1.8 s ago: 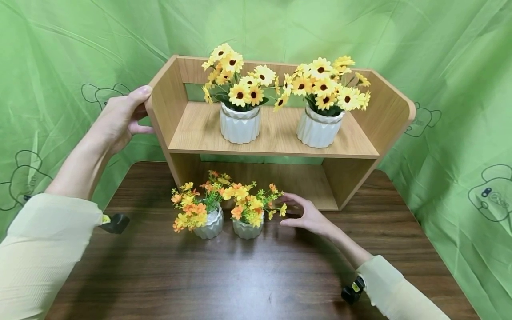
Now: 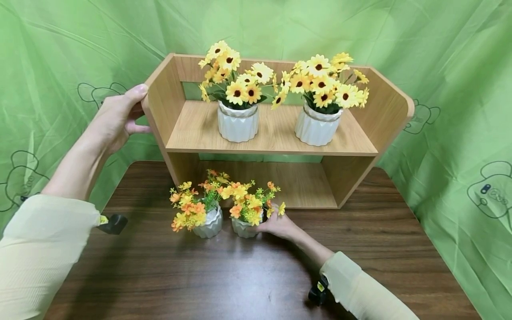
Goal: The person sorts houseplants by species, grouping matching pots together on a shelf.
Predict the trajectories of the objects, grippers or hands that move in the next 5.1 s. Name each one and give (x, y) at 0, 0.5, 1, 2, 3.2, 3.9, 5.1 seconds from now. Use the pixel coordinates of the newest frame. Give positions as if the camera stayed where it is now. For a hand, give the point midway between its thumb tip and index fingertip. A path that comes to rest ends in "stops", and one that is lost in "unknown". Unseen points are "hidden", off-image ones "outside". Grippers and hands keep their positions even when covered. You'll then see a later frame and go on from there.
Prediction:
small white pot of orange and yellow flowers: (247, 212) (247, 211) (251, 210) (276, 196) (299, 184) (303, 180) (304, 180)
right hand: (258, 216) (248, 220) (260, 214) (286, 202) (306, 190) (309, 188) (309, 187)

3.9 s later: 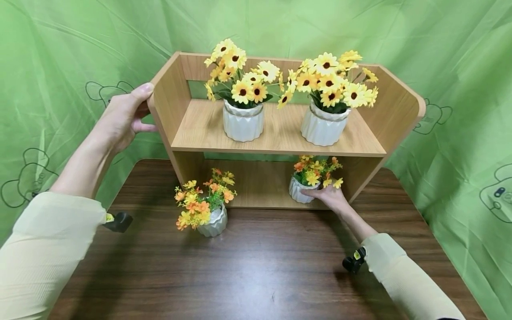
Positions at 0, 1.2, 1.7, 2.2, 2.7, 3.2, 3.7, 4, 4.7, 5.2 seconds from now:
right hand: (314, 188) (314, 188) (309, 188) (315, 192) (313, 202) (294, 211) (274, 216) (260, 218) (237, 217) (228, 216)

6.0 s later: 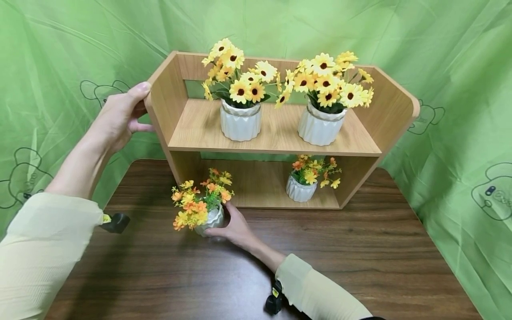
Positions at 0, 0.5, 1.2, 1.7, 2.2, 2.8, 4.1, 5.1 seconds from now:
small white pot of orange and yellow flowers: (206, 208) (207, 209) (206, 209) (208, 208) (211, 209) (222, 198) (236, 176) (236, 175)
right hand: (208, 217) (206, 219) (205, 218) (208, 215) (213, 216) (223, 207) (234, 182) (235, 180)

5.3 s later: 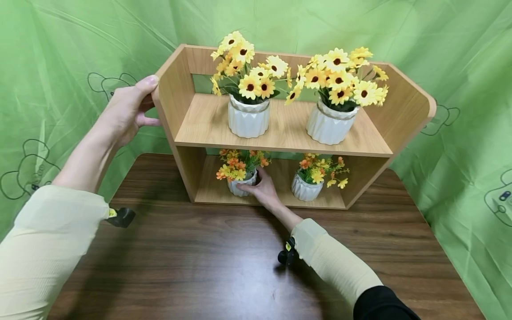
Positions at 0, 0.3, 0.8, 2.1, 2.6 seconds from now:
right hand: (240, 177) (240, 175) (240, 176) (255, 179) unknown

